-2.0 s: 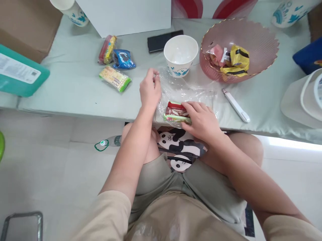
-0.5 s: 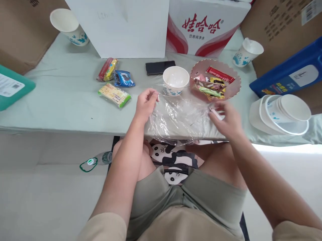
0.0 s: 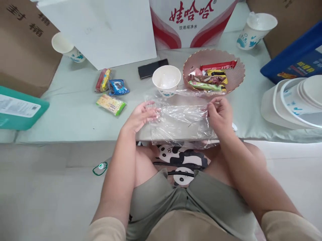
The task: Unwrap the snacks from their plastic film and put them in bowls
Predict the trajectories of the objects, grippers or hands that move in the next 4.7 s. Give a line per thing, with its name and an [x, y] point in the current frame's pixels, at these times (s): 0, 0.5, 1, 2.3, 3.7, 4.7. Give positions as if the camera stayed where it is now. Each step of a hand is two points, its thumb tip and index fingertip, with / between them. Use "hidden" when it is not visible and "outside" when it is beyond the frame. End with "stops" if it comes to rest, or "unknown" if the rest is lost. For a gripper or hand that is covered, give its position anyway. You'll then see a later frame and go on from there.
clear plastic film: [181, 120] [182, 120] [180, 125] [183, 115] [192, 122] [184, 132]
left hand: [156, 110]/[153, 104] [157, 110]/[153, 108] [153, 110]/[146, 110] [156, 117]/[150, 96] [187, 119]/[183, 117] [168, 113]/[173, 115]
right hand: [206, 104]/[210, 104] [223, 107]/[220, 114] [211, 116]/[214, 112] [211, 115]/[222, 97] [200, 121]/[199, 121] [206, 112]/[201, 111]

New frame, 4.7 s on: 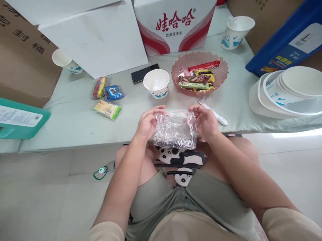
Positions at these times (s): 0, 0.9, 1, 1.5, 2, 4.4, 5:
clear plastic film: [175, 129] [178, 121] [179, 124] [179, 128] [179, 125] hidden hidden
blue snack packets: [113, 93] [113, 93] [113, 93] [113, 93] [113, 93] [113, 93] [124, 98]
clear plastic film: [113, 93] [113, 93] [113, 93] [113, 93] [113, 93] [113, 93] [124, 98]
left hand: [158, 113]/[162, 114] [167, 118]/[166, 116] [165, 116]/[164, 118] [172, 126]/[171, 115] [179, 132]/[181, 118] unknown
right hand: [194, 109]/[190, 109] [189, 115]/[186, 114] [193, 116]/[188, 119] [182, 128]/[180, 122] [180, 130]/[177, 130] [175, 124]/[172, 127] [175, 125]/[172, 128]

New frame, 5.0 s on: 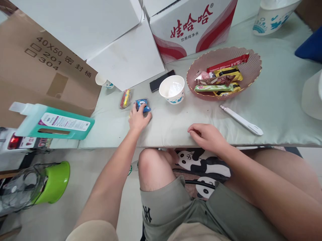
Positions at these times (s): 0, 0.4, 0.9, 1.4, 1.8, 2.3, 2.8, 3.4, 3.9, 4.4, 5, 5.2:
blue snack packets: [143, 106] [171, 120] [198, 116] [199, 116] [198, 122] [201, 119] [205, 117] [197, 113] [207, 118] [209, 122] [214, 118] [217, 118]
clear plastic film: [143, 106] [171, 120] [198, 116] [199, 116] [201, 121] [203, 118] [207, 117] [199, 112] [210, 117] [214, 123] [223, 120] [227, 120]
yellow and green cracker pack: hidden [154, 126] [182, 122] [177, 112] [177, 116] stops
white utility knife: [242, 120] [242, 120] [242, 120] [242, 120] [242, 120] [238, 116] [226, 116] [227, 123] [258, 112] [287, 119] stops
left hand: [150, 113]/[145, 105] [173, 133]/[174, 121] [190, 126]/[186, 113] [188, 125]/[183, 111] [204, 122]/[197, 115] [198, 120]/[190, 112] [205, 114]/[198, 112] [193, 109]/[190, 110] [203, 120]/[202, 112] [199, 120]/[202, 113] [200, 119]/[197, 112] [213, 125]/[213, 115]
right hand: [192, 133]/[188, 135] [192, 130]/[187, 122] [202, 121]/[201, 108] [201, 124]/[202, 107] [202, 135]/[198, 119] [239, 120]/[239, 119] [225, 121]/[221, 126] [226, 126]/[215, 127] [240, 116]/[238, 107] [228, 122]/[222, 122] [244, 118]/[235, 121] [241, 119]/[232, 122]

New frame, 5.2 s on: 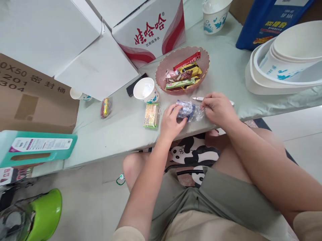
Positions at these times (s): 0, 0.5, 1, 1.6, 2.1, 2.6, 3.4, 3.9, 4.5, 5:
blue snack packets: [185, 110] [181, 112] [180, 113] [186, 116] [187, 114] [177, 119] [204, 108] [191, 66] stops
clear plastic film: [192, 111] [184, 111] [179, 111] [187, 113] [187, 116] [175, 125] [179, 121] [183, 119] [177, 123] [159, 117]
left hand: [185, 117]/[182, 109] [160, 109]/[161, 112] [163, 106]/[158, 104] [163, 110]/[161, 108] [176, 117]/[177, 115] [165, 143]/[168, 148] [154, 141]/[157, 143] [155, 141]/[158, 143] [171, 122]/[168, 103] [125, 110]/[122, 110]
right hand: [205, 108]/[199, 111] [207, 106]/[201, 109] [196, 108]/[191, 103] [208, 91]/[203, 84] [194, 105]/[187, 105] [179, 125]/[181, 115] [190, 114]/[195, 102] [196, 87]/[197, 74] [187, 114]/[179, 103] [184, 105]/[186, 90]

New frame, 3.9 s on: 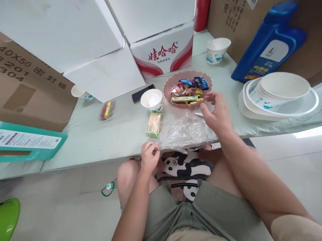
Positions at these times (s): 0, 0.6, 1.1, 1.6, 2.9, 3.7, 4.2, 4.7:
clear plastic film: [185, 130] [179, 132] [165, 125] [159, 132] [176, 132] [174, 126] [175, 135] [171, 130]
left hand: [156, 148]/[159, 151] [175, 131]/[174, 114] [134, 114]/[132, 114] [137, 143]/[134, 144] [151, 153]/[136, 134] [146, 143]/[142, 131] [140, 144]/[134, 130] [135, 140]/[132, 142]
right hand: [201, 103]/[203, 93] [189, 125]/[183, 115] [189, 117]/[191, 105] [183, 133]/[175, 119] [196, 108]/[195, 115] [199, 116]/[204, 100] [194, 127]/[191, 115] [201, 118]/[200, 121]

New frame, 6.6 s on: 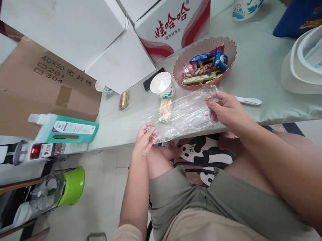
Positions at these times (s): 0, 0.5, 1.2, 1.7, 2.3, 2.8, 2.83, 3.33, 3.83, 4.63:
clear plastic film: [182, 116] [180, 122] [175, 128] [190, 125] [185, 113] [180, 126] [179, 125] [160, 81] hidden hidden
yellow and green cracker pack: [166, 110] [166, 110] [166, 110] [166, 110] [166, 110] [166, 110] [166, 110] [166, 110] [166, 110] [161, 115]
left hand: [157, 128]/[152, 127] [140, 124]/[144, 129] [163, 114]/[164, 102] [191, 125]/[192, 109] [187, 116]/[181, 108] [175, 116]/[176, 117] [176, 117]/[176, 116] [155, 86]/[157, 80] [164, 88]/[168, 85] [161, 123]/[163, 119]
right hand: [201, 100]/[205, 102] [208, 102]/[207, 109] [182, 144]/[173, 138] [186, 126]/[183, 127] [184, 117]/[189, 118] [191, 124]/[179, 125] [190, 124]/[177, 124] [180, 120]/[172, 117] [181, 120]/[173, 118] [192, 109]/[188, 109]

